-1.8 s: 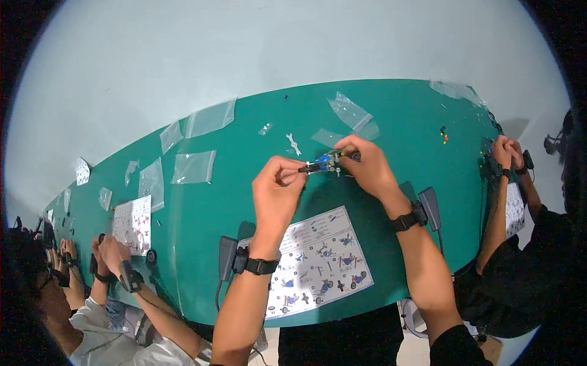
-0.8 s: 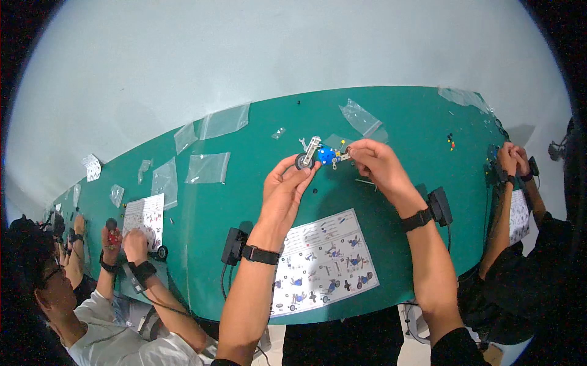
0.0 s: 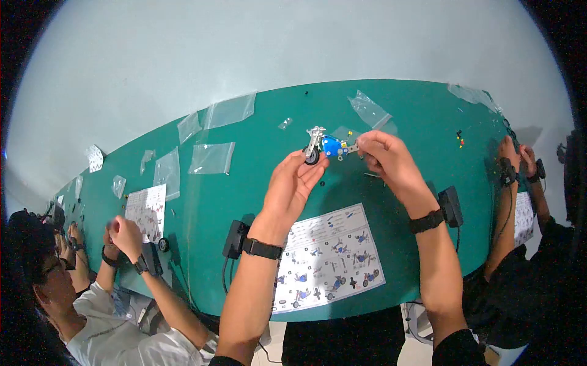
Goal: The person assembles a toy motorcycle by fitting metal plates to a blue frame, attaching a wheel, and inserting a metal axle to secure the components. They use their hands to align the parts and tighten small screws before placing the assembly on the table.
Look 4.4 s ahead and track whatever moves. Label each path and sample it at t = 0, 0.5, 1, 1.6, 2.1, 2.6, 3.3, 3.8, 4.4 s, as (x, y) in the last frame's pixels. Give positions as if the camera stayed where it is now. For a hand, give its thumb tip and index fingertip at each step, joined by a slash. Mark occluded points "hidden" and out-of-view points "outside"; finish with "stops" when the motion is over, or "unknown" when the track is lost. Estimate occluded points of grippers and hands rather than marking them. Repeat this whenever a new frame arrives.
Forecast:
blue and metal toy motorcycle assembly: (329, 146) (331, 149) (273, 137) (265, 148) (269, 145) (273, 149) (289, 135) (303, 143) (296, 153)
silver L-shaped hex key: (372, 176) (372, 176) (372, 176) (372, 176) (372, 176) (376, 172) (398, 111) (386, 144) hidden
left hand: (305, 154)/(312, 153) (312, 157)/(311, 153) (259, 148)/(260, 147) (256, 152)/(257, 155) (269, 151)/(269, 152) (271, 153)/(275, 152) (293, 153)/(289, 143) (291, 153)/(296, 148) (271, 151)/(280, 154)
right hand: (361, 142)/(357, 145) (367, 154)/(365, 145) (379, 157)/(381, 146) (382, 155)/(387, 150) (379, 179)/(383, 167) (385, 172)/(389, 171) (403, 119)/(399, 119) (379, 143)/(382, 139) (365, 136)/(357, 139)

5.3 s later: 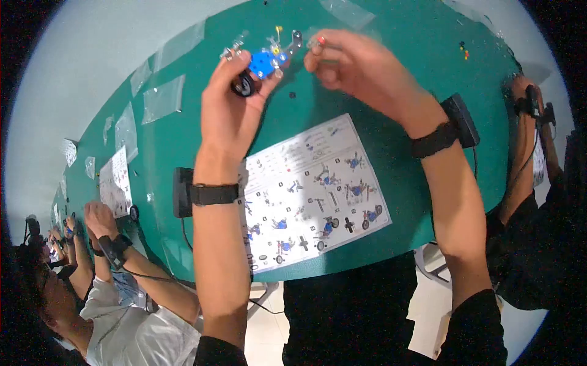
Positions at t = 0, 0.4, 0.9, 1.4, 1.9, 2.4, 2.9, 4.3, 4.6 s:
blue and metal toy motorcycle assembly: (262, 63) (272, 62) (271, 61) (274, 54) (274, 64) (277, 61) (279, 63) (298, 71) (297, 76)
small metal bracket with red light: (317, 43) (324, 45) (315, 43) (325, 33) (315, 44) (307, 47) (299, 56) (305, 57) (304, 62)
left hand: (242, 56)/(245, 58) (256, 58)/(255, 58) (250, 54)/(249, 58) (274, 60)/(255, 54) (285, 67)/(270, 59) (290, 65)/(276, 56) (290, 68)/(280, 51) (306, 73)/(296, 48) (304, 70)/(297, 49)
right hand: (328, 36)/(315, 52) (323, 34)/(326, 59) (315, 33)/(313, 63) (332, 24)/(325, 40) (316, 51)/(307, 45) (310, 54)/(303, 46) (310, 48)/(309, 55) (309, 45)/(318, 53) (304, 46)/(311, 67)

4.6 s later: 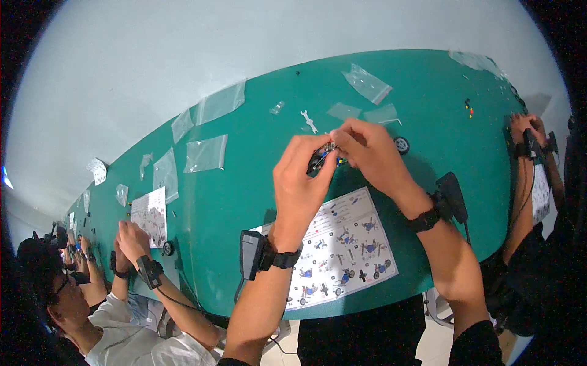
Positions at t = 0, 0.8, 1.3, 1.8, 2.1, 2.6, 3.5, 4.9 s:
blue and metal toy motorcycle assembly: (327, 157) (336, 163) (337, 155) (337, 157) (341, 147) (341, 145) (342, 139) (338, 143)
small metal bracket with red light: (333, 145) (332, 143) (320, 142) (309, 142) (323, 145) (328, 144) hidden (237, 204)
left hand: (333, 152)/(329, 136) (330, 150)/(327, 140) (324, 145)/(321, 142) (310, 145)/(305, 144) (321, 152)/(318, 147) (320, 152)/(323, 143) (323, 153)/(323, 134) (318, 150)/(314, 131)
right hand: (334, 133)/(338, 148) (333, 135)/(339, 155) (333, 152)/(339, 141) (335, 158)/(339, 144) (336, 150)/(338, 137) (336, 152)/(334, 138) (345, 147)/(343, 126) (334, 154)/(328, 128)

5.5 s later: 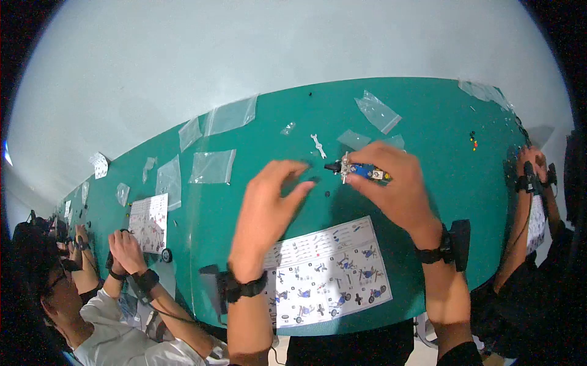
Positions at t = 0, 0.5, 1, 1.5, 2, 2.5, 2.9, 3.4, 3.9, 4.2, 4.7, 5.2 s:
blue and metal toy motorcycle assembly: (359, 170) (353, 175) (346, 182) (352, 179) (358, 171) (354, 174) (357, 177) (358, 177) (357, 182) stops
small metal bracket with red light: (245, 224) (245, 223) (308, 187) (326, 184) (331, 181) (330, 182) (339, 184) (343, 182) (345, 183) (346, 183) (339, 178) (341, 179)
left hand: (308, 188)/(303, 170) (243, 232)/(241, 217) (307, 190)/(309, 177) (319, 186)/(322, 178) (329, 185)/(327, 172) (328, 184)/(327, 173) (330, 185)/(332, 174) (331, 187)/(333, 176) (329, 192)/(334, 181) (327, 190)/(330, 180) (331, 188)/(330, 169) (327, 187)/(329, 171)
right hand: (349, 179)/(352, 159) (346, 183)/(348, 168) (337, 193)/(337, 174) (340, 189)/(341, 170) (344, 180)/(344, 164) (345, 185)/(343, 170) (344, 189)/(342, 171) (347, 191)/(345, 170) (347, 192)/(345, 171) (346, 192)/(344, 171) (347, 188)/(344, 168) (348, 191)/(350, 171)

